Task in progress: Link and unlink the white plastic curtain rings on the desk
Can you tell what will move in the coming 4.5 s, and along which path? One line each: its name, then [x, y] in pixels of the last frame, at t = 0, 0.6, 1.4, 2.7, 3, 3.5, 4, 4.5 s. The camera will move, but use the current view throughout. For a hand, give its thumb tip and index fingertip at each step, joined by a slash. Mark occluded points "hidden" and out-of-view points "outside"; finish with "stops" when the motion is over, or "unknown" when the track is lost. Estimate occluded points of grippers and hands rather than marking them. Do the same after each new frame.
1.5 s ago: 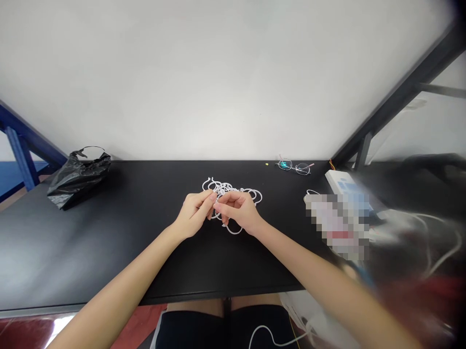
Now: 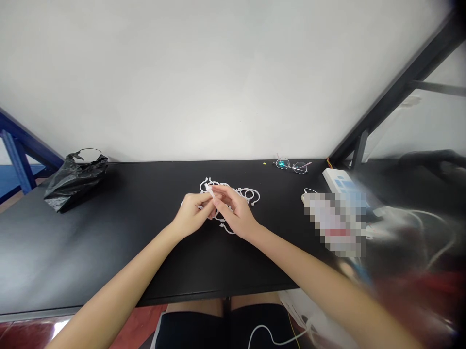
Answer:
white plastic curtain ring: [210, 191] [151, 182] [161, 188] [157, 191] stops
left hand: [217, 198]/[214, 212] [161, 187]/[156, 190] [166, 193]/[163, 195] [208, 197]/[214, 191] [208, 196]/[212, 193] [211, 191]/[210, 190] [213, 196]/[214, 188] [218, 205]/[214, 194]
right hand: [214, 201]/[210, 189] [211, 215]/[209, 209] [211, 215]/[213, 218] [216, 203]/[216, 206] [214, 205]/[214, 205] [218, 200]/[208, 196] [217, 200]/[216, 202] [216, 204]/[215, 206]

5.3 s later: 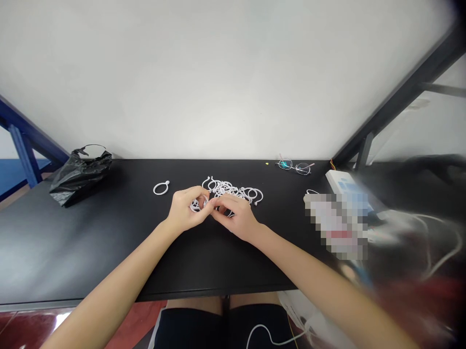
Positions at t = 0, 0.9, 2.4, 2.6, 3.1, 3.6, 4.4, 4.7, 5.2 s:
white plastic curtain ring: [205, 203] [203, 207] [209, 195] [211, 195] [215, 192] [214, 192] [165, 179] stops
left hand: [214, 198]/[209, 202] [212, 193]/[205, 211] [221, 197]/[220, 191] [220, 199]/[219, 190] [220, 198]/[215, 187] [219, 196]/[214, 198] [172, 180]/[170, 187] stops
right hand: [211, 210]/[211, 211] [208, 217]/[210, 224] [221, 200]/[217, 201] [224, 197]/[219, 198] [228, 191]/[225, 192] [225, 192]/[223, 187] [224, 197]/[220, 192] [224, 198]/[219, 195] [224, 199]/[218, 199]

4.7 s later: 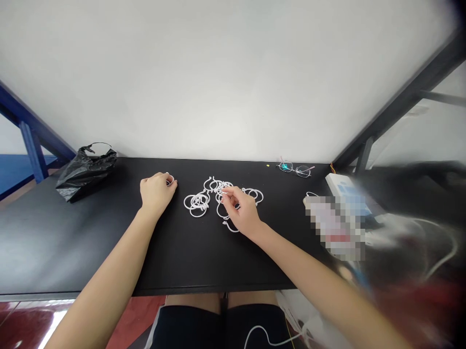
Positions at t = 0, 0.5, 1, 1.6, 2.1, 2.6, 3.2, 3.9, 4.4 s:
left hand: [175, 181]/[173, 185] [177, 180]/[174, 185] [176, 181]/[175, 181] [202, 185]/[201, 184] [207, 189]/[201, 197] [208, 190]/[197, 199] [206, 184]/[198, 195] [205, 178]/[202, 189] [198, 171]/[192, 183]

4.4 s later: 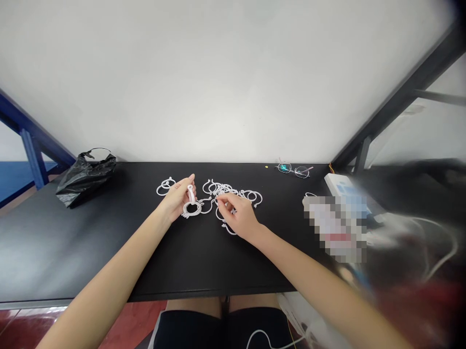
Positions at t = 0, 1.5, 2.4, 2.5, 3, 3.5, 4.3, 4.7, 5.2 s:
linked white curtain rings: [191, 205] [217, 200] [218, 196] stops
left hand: [196, 174]/[191, 186] [215, 188]/[215, 193] [217, 194]/[215, 192] [217, 194]/[216, 193] [219, 195]/[219, 195] [222, 199]/[222, 199] [220, 196]/[221, 197] [219, 197]/[219, 198] [220, 196]/[214, 200]
right hand: [221, 202]/[217, 205] [225, 193]/[225, 197] [223, 193]/[226, 191] [223, 193]/[225, 193] [224, 193]/[225, 192] [223, 195]/[224, 193] [224, 194]/[221, 190] [226, 193]/[220, 189] [224, 195]/[218, 192]

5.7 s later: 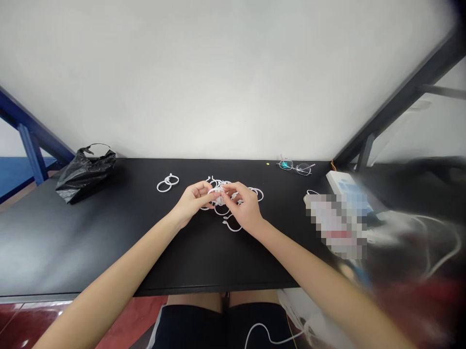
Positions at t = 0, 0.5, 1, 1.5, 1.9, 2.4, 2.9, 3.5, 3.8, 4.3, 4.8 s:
linked white curtain rings: [219, 193] [219, 192] [221, 189] [223, 188] [224, 192] [222, 194] [221, 193] [221, 192] [224, 189] stops
white plastic curtain ring: hidden hidden hidden hidden hidden hidden hidden [211, 186] [204, 180] [199, 182] [208, 190]
left hand: [220, 193]/[212, 195] [221, 195]/[217, 195] [223, 197]/[223, 196] [222, 199]/[221, 196] [220, 196]/[217, 194] [219, 195]/[217, 193] [219, 191]/[217, 188] [212, 182]/[213, 184] [206, 176]/[205, 183] [208, 181]/[205, 180] [215, 187]/[218, 186]
right hand: [223, 193]/[221, 191] [223, 194]/[222, 190] [227, 189]/[228, 186] [230, 185]/[231, 183] [227, 186]/[232, 187] [217, 194]/[218, 189] [218, 194]/[225, 197] [220, 189]/[224, 193] [224, 184]/[228, 189] [223, 185]/[230, 189] [220, 195]/[224, 196]

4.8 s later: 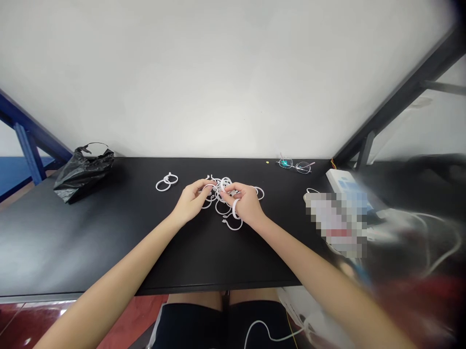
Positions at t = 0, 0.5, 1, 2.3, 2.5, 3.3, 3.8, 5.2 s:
white plastic curtain ring: [236, 208] [234, 209] [234, 209] [233, 198] [226, 197] [219, 192] [218, 193] [217, 184]
left hand: [215, 186]/[218, 185] [212, 190]/[215, 188] [217, 196]/[220, 189] [219, 195]/[218, 186] [220, 196]/[220, 187] [221, 201]/[225, 186] [222, 201]/[226, 186] [218, 189]/[221, 183]
right hand: [220, 193]/[224, 195] [221, 197]/[220, 195] [221, 196]/[220, 194] [222, 193]/[223, 191] [221, 193]/[222, 191] [220, 190]/[224, 185] [221, 188]/[222, 186] [225, 183]/[224, 183]

